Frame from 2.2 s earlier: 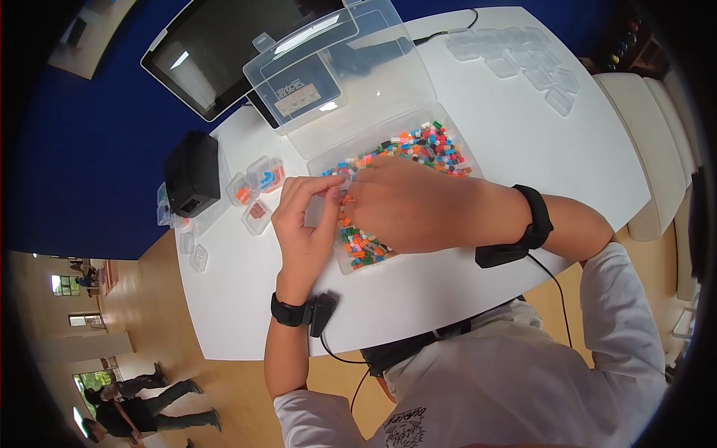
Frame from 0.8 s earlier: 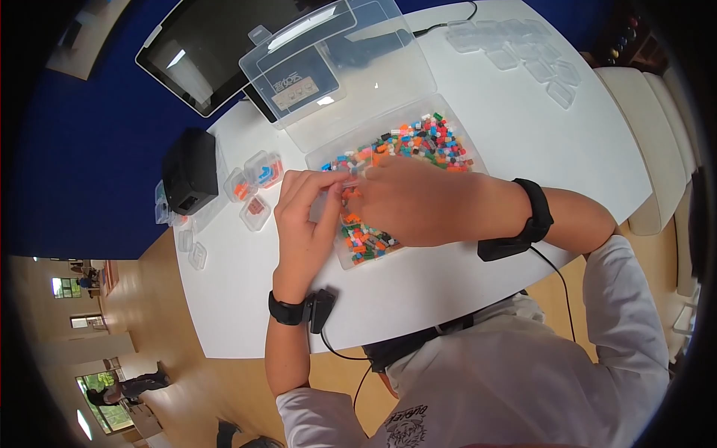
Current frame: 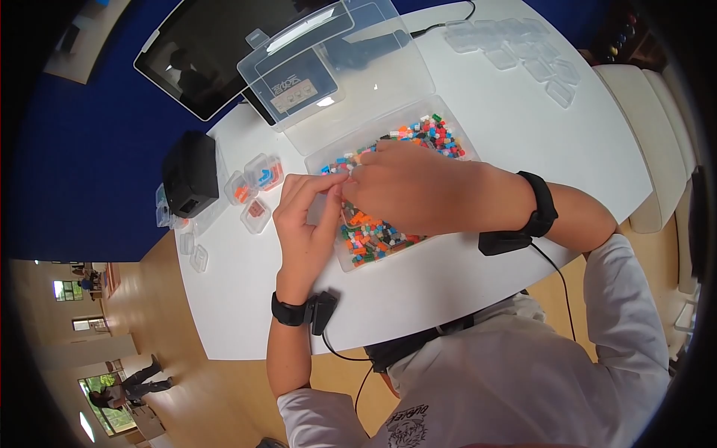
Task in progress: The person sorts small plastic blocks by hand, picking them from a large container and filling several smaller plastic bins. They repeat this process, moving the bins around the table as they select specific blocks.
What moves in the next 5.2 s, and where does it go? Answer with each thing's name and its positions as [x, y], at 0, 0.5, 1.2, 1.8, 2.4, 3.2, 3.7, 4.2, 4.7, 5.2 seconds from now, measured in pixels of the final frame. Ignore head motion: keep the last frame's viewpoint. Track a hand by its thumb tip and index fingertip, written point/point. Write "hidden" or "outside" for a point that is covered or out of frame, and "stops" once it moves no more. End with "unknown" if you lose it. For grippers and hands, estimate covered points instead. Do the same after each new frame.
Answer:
small clear plastic lidded bin: [350, 204] [346, 206] [349, 207] [324, 201] [277, 195] [230, 191] [239, 220] [251, 223] stops
left hand: [335, 190]/[341, 177] [334, 193]/[334, 183] [328, 191]/[321, 178] [331, 191]/[316, 178] [351, 202]/[321, 174] [246, 197]/[226, 171] [244, 240]/[238, 206] [237, 243]/[250, 204] [260, 211]/[275, 201] [347, 214]/[328, 175]
right hand: [387, 205]/[373, 199] [364, 198]/[354, 183] [357, 193]/[311, 154] [354, 199]/[322, 181] [346, 209]/[322, 208] [342, 153]/[318, 134] [343, 150]/[314, 122] [369, 34]/outside [502, 80]/[500, 56] [421, 115]/[416, 61]

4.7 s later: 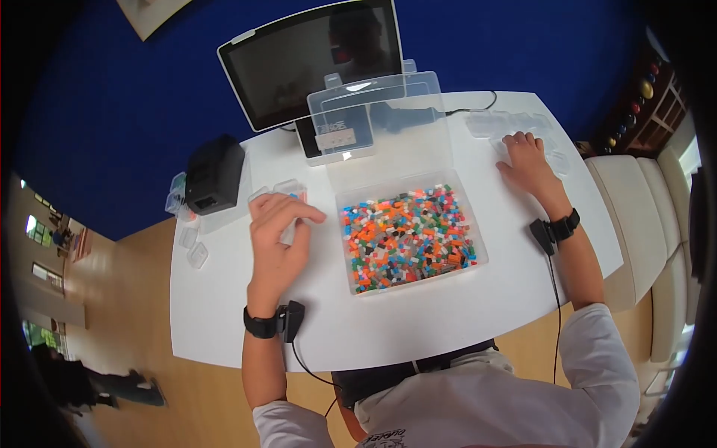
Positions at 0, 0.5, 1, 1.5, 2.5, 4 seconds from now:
small clear plastic lidded bin: hidden [449, 156] [358, 218] [375, 228] [378, 227] [369, 233]
left hand: [297, 223]/[314, 218] [373, 243]/[371, 208] [364, 239]/[352, 194] [366, 252]/[371, 202] [373, 251]/[372, 205] [368, 253]/[369, 209]
right hand: [505, 165]/[507, 145] [445, 181]/[450, 140] [358, 250]/[354, 198] [381, 254]/[356, 211] [394, 256]/[389, 227] [398, 194]/[388, 171]

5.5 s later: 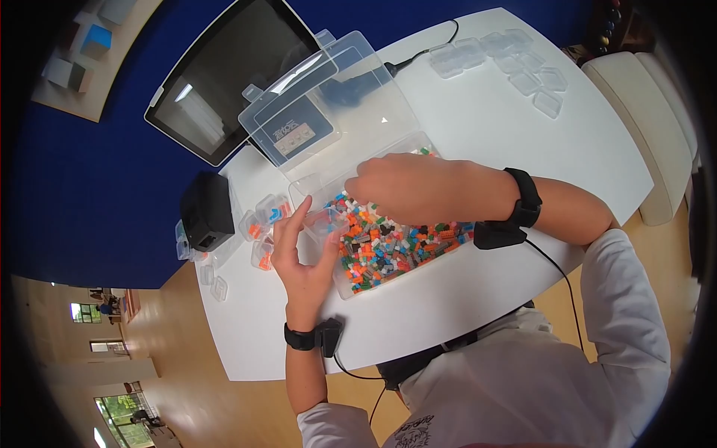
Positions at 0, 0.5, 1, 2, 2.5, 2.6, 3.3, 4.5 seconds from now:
small clear plastic lidded bin: [324, 222] [331, 221] [340, 224] [342, 226] [340, 225] [339, 226] [347, 221] [344, 221]
left hand: [332, 236]/[310, 198] [340, 236]/[317, 200] [346, 240]/[331, 206] [351, 244]/[332, 211] [353, 245]/[333, 211] [355, 248]/[336, 211] [355, 250]/[332, 205] [354, 246]/[327, 199]
right hand: [388, 202]/[374, 195] [363, 215]/[357, 204] [368, 230]/[361, 219] [376, 205]/[379, 190] [452, 116]/[451, 105] [470, 109]/[464, 96] [474, 110]/[472, 87] [398, 198]/[396, 195]

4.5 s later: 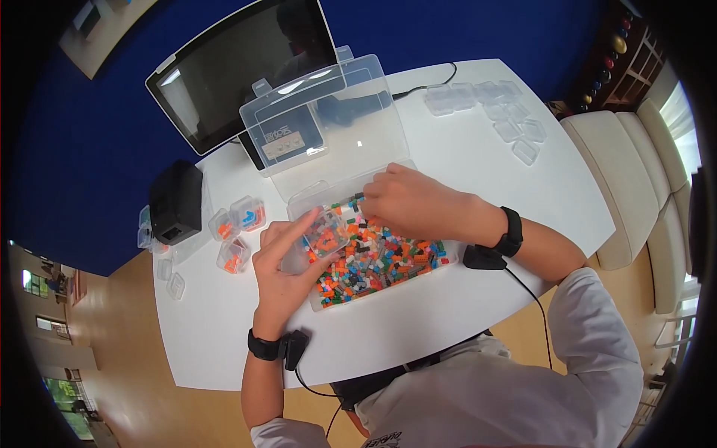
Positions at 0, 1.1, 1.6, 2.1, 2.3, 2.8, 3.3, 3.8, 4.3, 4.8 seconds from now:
small clear plastic lidded bin: [326, 233] [327, 233] [327, 232] [326, 231] [325, 231] [326, 231] [315, 227] stops
left hand: [332, 259]/[314, 208] [334, 262]/[316, 213] [333, 262]/[314, 212] [331, 261]/[319, 214] [328, 260]/[321, 216] [327, 259]/[319, 215] [323, 254]/[306, 210] [316, 246]/[295, 208] [319, 246]/[297, 206] [321, 249]/[300, 210]
right hand: [379, 219]/[377, 216] [393, 237]/[387, 227] [393, 209]/[381, 209] [385, 231]/[367, 223] [381, 237]/[361, 224] [371, 238]/[352, 229] [367, 271]/[346, 267] [366, 256]/[351, 255] [361, 247]/[355, 245] [382, 241]/[369, 240]

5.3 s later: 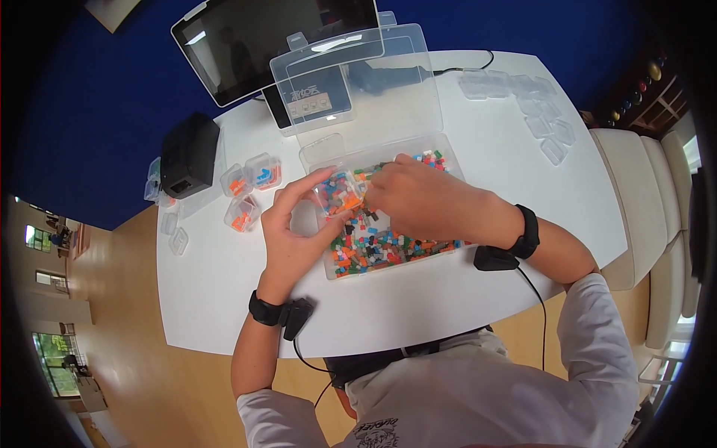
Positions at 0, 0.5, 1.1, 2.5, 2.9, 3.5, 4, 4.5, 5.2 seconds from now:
left hand: [343, 220]/[330, 175] [351, 230]/[345, 183] [341, 212]/[328, 170] stops
right hand: [397, 215]/[384, 207] [364, 216]/[353, 202] [369, 261]/[367, 256] [382, 246]/[379, 239] [368, 211]/[362, 201] [403, 244]/[385, 231] [411, 248]/[406, 236] [432, 229]/[430, 219] [421, 202]/[422, 194]

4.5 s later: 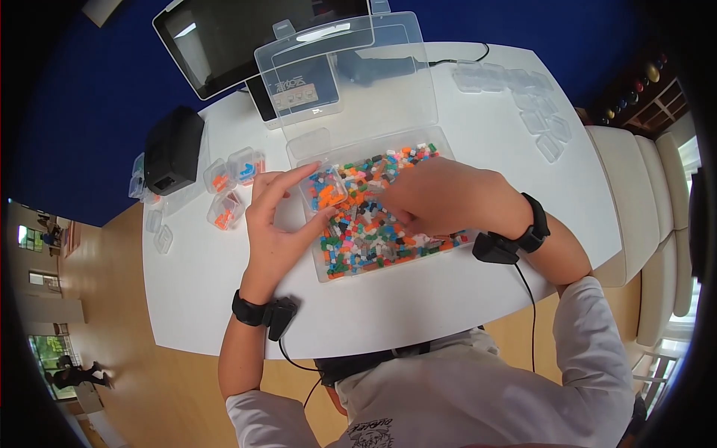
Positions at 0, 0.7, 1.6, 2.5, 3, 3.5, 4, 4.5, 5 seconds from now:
right hand: [421, 227]/[419, 216] [409, 199]/[411, 191] [448, 202]/[447, 201] [433, 220]/[420, 205] [440, 221]/[421, 205] [436, 218]/[422, 202] [434, 218]/[420, 203] [420, 222]/[404, 199] [417, 211]/[406, 202]

